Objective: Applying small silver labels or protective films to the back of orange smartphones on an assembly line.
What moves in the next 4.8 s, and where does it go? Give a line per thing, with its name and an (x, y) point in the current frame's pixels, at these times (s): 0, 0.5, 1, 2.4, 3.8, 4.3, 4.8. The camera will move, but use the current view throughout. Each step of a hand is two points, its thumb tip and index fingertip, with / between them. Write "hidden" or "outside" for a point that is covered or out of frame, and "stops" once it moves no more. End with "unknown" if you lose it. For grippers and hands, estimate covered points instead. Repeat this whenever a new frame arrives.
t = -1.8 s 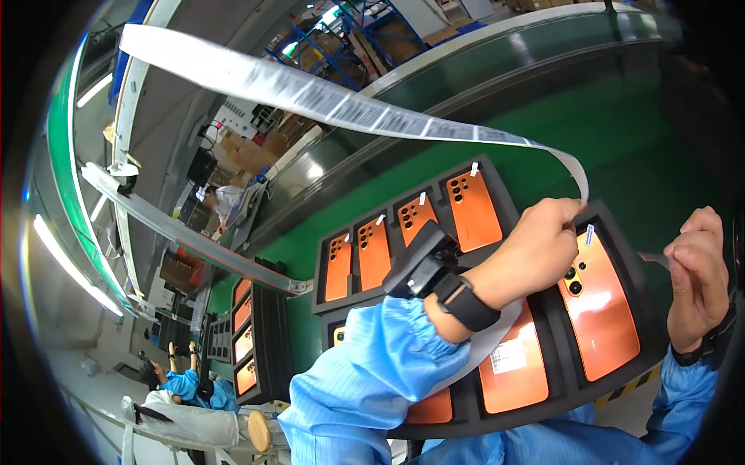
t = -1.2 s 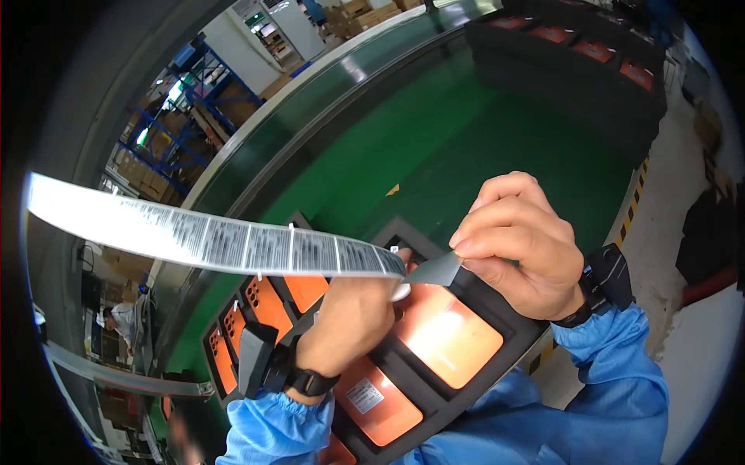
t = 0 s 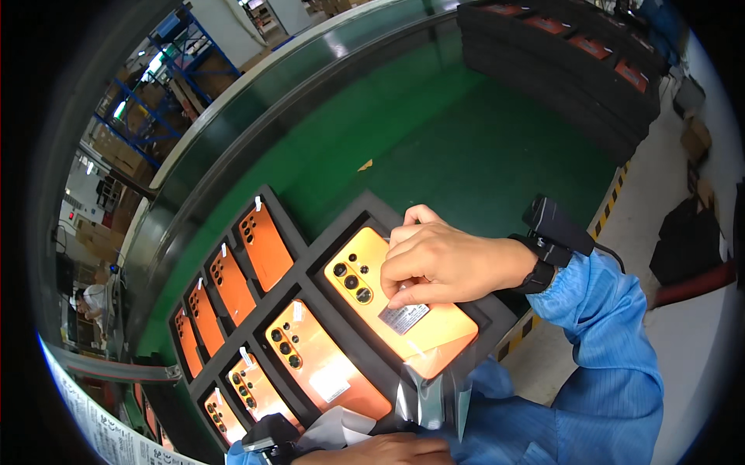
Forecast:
long white strip of barcode labels: (111, 437) (119, 445) (118, 447) (140, 251) (143, 241) (133, 442) (154, 355)
black foam tray of four orange phones: (231, 285) (231, 285) (231, 285) (231, 285) (210, 275) (190, 388) (309, 346)
clear protective film: (433, 398) (437, 393) (437, 394) (363, 337) hidden hidden hidden
left hand: outside outside outside (292, 262)/(293, 249) (199, 357)/(201, 356) outside (256, 459)/(243, 452)
right hand: (396, 307)/(403, 299) (400, 312)/(407, 304) (398, 311)/(405, 304) (445, 186)/(420, 161) (252, 183)/(244, 168) (355, 253)/(311, 156) (500, 239)/(483, 195)

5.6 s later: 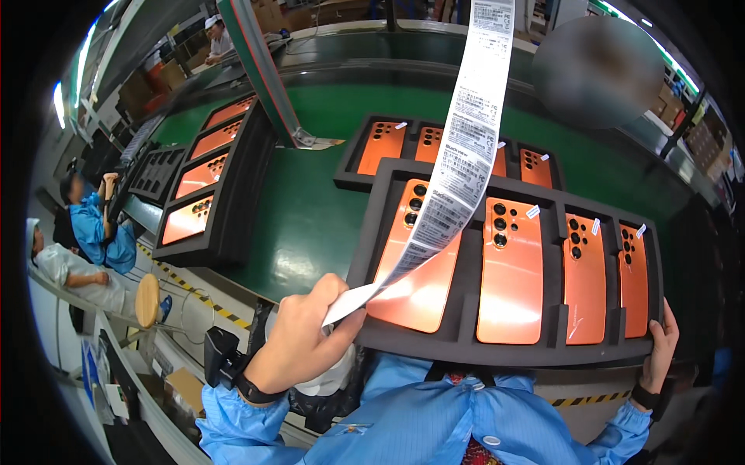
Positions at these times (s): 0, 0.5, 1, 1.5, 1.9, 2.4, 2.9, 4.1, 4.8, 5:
long white strip of barcode labels: (466, 157) (410, 91) (410, 58) (338, 111) (336, 100) (326, 85) (321, 133) (455, 78) (493, 92) (436, 126)
black foam tray of four orange phones: (530, 273) (529, 266) (543, 270) (518, 285) stops
small silver label: hidden hidden hidden hidden hidden (334, 304) (333, 305) (546, 191) (588, 166) (565, 152)
clear protective film: hidden hidden hidden hidden hidden hidden hidden (413, 277) (408, 273) (431, 290)
left hand: (358, 318)/(348, 304) (375, 316)/(360, 301) (314, 303)/(341, 277) (348, 314)/(382, 291) (354, 308)/(400, 301) (348, 272)/(384, 260) (335, 264)/(374, 254) (453, 205)/(450, 207) (427, 214)/(436, 207) (387, 316)/(412, 302)

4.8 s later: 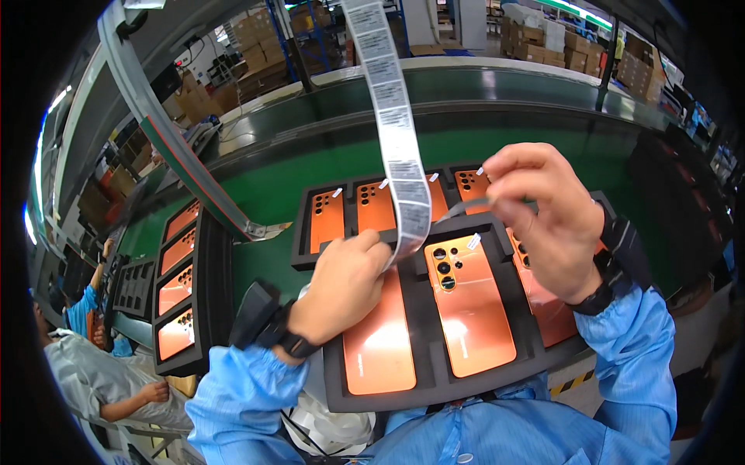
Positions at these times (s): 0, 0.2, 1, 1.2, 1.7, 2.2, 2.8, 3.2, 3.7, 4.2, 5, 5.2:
long white strip of barcode labels: (398, 139) (352, 197) (597, 252) (614, 260) (610, 266) (611, 264) (464, 265) (382, 131) (279, 148) (336, 141) (478, 105) (357, 122)
small silver label: (463, 209) (468, 180) (378, 336) stops
small silver label: hidden hidden hidden hidden hidden hidden hidden hidden (364, 297) (368, 286) (568, 218) (575, 210)
clear protective film: (377, 325) (398, 336) (418, 408) (416, 407) (408, 403) (409, 403) (394, 384) (386, 361) stops
left hand: (374, 271)/(380, 263) (363, 371)/(379, 354) outside outside outside outside outside/(401, 450) (375, 249)/(374, 244) (392, 320)/(408, 300) (344, 264)/(389, 252) (468, 245)/(473, 239) (467, 249)/(463, 247)
right hand: (489, 207)/(492, 189) (484, 178)/(478, 178) (393, 324)/(399, 317) (396, 322)/(401, 315) (392, 325)/(399, 319) (393, 325)/(400, 320) (377, 315)/(368, 261) (464, 165)/(461, 161) (386, 307)/(374, 278) (404, 317)/(388, 298) (575, 228)/(586, 203) (578, 217)/(589, 196)

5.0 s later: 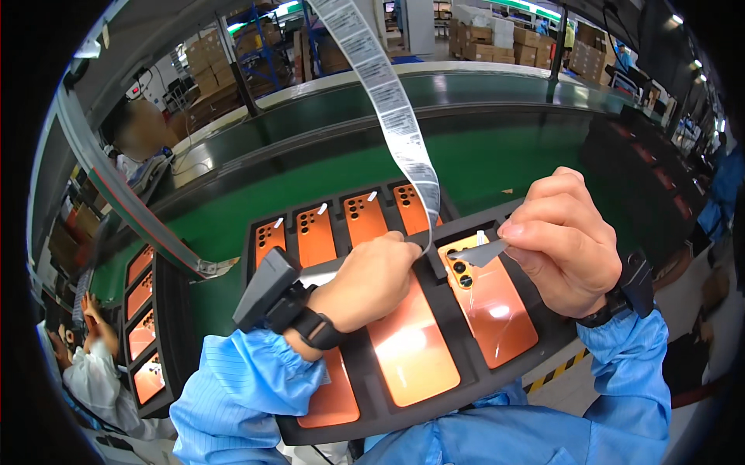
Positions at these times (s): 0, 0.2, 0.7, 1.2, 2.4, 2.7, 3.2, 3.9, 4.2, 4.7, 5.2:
long white strip of barcode labels: (398, 122) (275, 159) (339, 174) (612, 247) (615, 243) (573, 252) (430, 246) (260, 127) (276, 131) (300, 113) (379, 101)
small silver label: (480, 252) (495, 236) (519, 170) (412, 348) (408, 351) (407, 352) (410, 345) stops
small silver label: hidden hidden hidden hidden hidden hidden hidden (366, 291) (362, 296) (414, 286) (561, 214)
clear protective film: (407, 337) (410, 341) (422, 365) (436, 414) (436, 413) (435, 411) (424, 387) (423, 365) stops
left hand: (400, 270)/(406, 263) (401, 274)/(397, 272) (407, 346)/(412, 328) outside outside outside (457, 442)/(457, 429) (403, 319)/(414, 300) (353, 269)/(392, 267) (402, 258)/(435, 248) (457, 253)/(468, 247)
right hand: (501, 252)/(506, 228) (508, 237)/(514, 216) (535, 177)/(533, 165) (421, 337)/(422, 331) (417, 339)/(421, 334) (417, 340)/(419, 333) (388, 288)/(376, 256) (391, 301)/(372, 261) (405, 313)/(375, 298) (443, 318)/(438, 308) (564, 224)/(589, 189)

